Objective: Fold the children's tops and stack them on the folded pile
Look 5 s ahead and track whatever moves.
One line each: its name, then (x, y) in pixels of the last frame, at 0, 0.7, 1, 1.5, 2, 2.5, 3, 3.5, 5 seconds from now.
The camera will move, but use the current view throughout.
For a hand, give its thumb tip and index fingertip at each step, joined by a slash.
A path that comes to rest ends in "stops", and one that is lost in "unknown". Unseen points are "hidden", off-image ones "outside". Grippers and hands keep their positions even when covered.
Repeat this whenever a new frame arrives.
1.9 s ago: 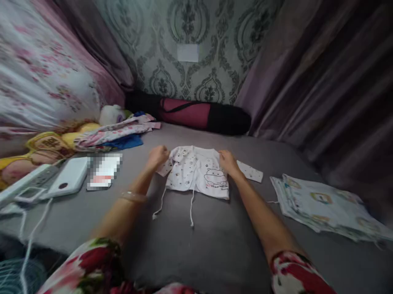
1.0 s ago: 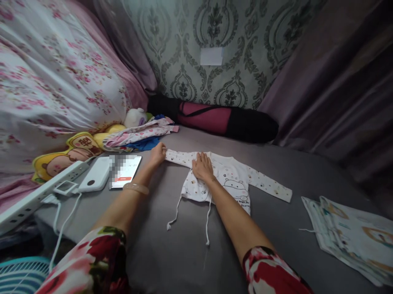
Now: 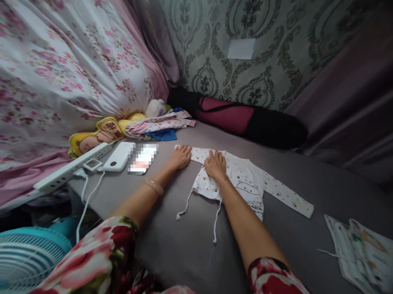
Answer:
left hand: (191, 154)/(191, 148) (211, 179)/(211, 178) (195, 176)/(192, 177) (197, 185)/(196, 187) (191, 187)/(193, 185) (211, 196)/(216, 191) (217, 187)/(217, 189) (232, 198)/(233, 201) (202, 185)/(207, 180)
right hand: (207, 159)/(211, 151) (230, 191)/(229, 192) (242, 191)/(241, 191) (258, 221)/(259, 209) (264, 224)/(262, 210) (233, 207)/(229, 202) (238, 188)/(236, 188) (235, 185)/(233, 184) (233, 163)/(231, 159)

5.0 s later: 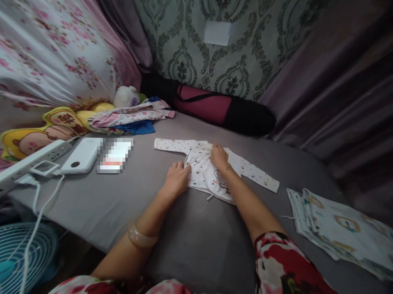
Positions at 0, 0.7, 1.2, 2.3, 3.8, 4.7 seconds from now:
left hand: (184, 177)/(189, 171) (208, 179)/(204, 179) (200, 177)/(197, 178) (213, 187)/(212, 174) (162, 178)/(159, 183) (200, 154)/(200, 157)
right hand: (214, 152)/(212, 149) (218, 157)/(216, 156) (222, 154)/(218, 154) (216, 181)/(219, 168) (228, 182)/(229, 172) (221, 184)/(221, 172)

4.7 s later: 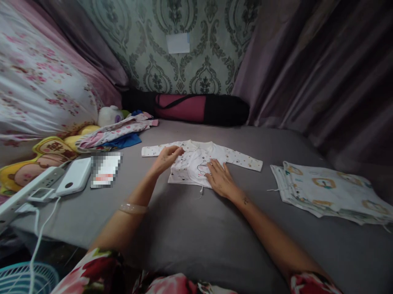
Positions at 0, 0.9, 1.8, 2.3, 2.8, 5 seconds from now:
left hand: (181, 151)/(184, 153) (204, 153)/(204, 152) (226, 164)/(226, 149) (212, 158)/(210, 145) (192, 156)/(192, 147) (155, 132)/(157, 129)
right hand: (206, 174)/(207, 164) (247, 154)/(248, 154) (251, 144)/(249, 143) (222, 138)/(220, 139) (209, 146)/(218, 142) (173, 152)/(175, 144)

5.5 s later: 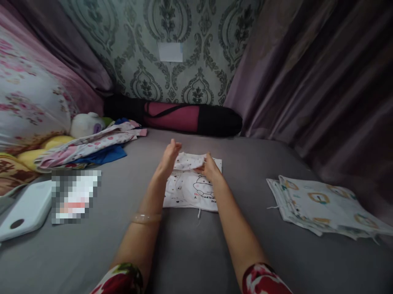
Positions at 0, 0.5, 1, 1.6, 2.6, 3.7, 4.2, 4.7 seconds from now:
left hand: (173, 139)/(180, 146) (174, 168)/(178, 155) (181, 159)/(183, 153) (186, 163)/(185, 154) (167, 152)/(166, 148) (179, 156)/(179, 152) (179, 156)/(181, 150) (188, 168)/(186, 159)
right hand: (208, 153)/(198, 157) (203, 161)/(203, 154) (198, 161)/(197, 153) (193, 163)/(196, 155) (199, 162)/(204, 155) (183, 171)/(182, 162) (192, 162)/(191, 157) (205, 169)/(204, 160)

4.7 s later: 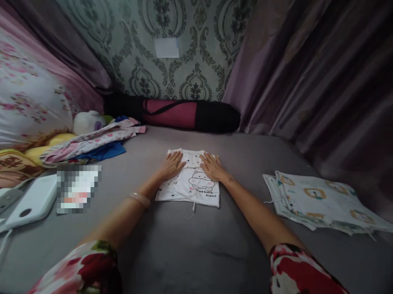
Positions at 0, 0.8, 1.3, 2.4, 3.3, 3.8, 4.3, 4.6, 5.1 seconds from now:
white patterned baby top with ties: (190, 177) (190, 177) (190, 176) (189, 176) (188, 177) (189, 177) (186, 195) (189, 183) (191, 176)
left hand: (184, 163)/(183, 155) (183, 158)/(183, 149) (175, 191)/(177, 175) (160, 190)/(158, 183) (155, 194)/(162, 193) (156, 193)/(164, 193) (149, 210)/(158, 207) (162, 180)/(164, 179) (167, 165)/(167, 168)
right hand: (201, 165)/(200, 156) (196, 161)/(196, 152) (196, 199)/(192, 184) (217, 203)/(212, 202) (218, 202)/(209, 200) (220, 200)/(207, 197) (228, 220)/(214, 216) (225, 188)/(214, 181) (219, 171)/(217, 171)

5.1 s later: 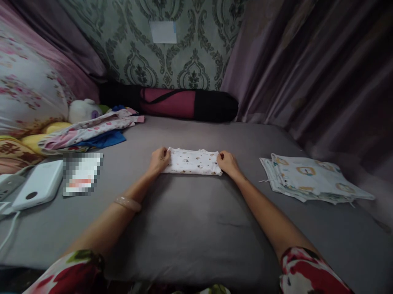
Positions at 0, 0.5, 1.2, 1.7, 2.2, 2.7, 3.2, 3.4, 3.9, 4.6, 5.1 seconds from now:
left hand: (169, 152)/(169, 155) (168, 151)/(167, 150) (189, 165)/(186, 154) (187, 160)/(187, 153) (188, 162)/(187, 153) (187, 162)/(184, 153) (183, 162)/(179, 152) (181, 160)/(176, 151) (174, 161)/(172, 152) (169, 159)/(169, 152) (167, 158)/(166, 150)
right hand: (219, 156)/(217, 157) (221, 155)/(219, 154) (191, 168)/(188, 156) (190, 164)/(188, 154) (191, 164)/(190, 153) (194, 164)/(194, 154) (199, 163)/(200, 154) (202, 162)/(205, 153) (210, 163)/(212, 154) (196, 159)/(196, 151) (179, 163)/(178, 154)

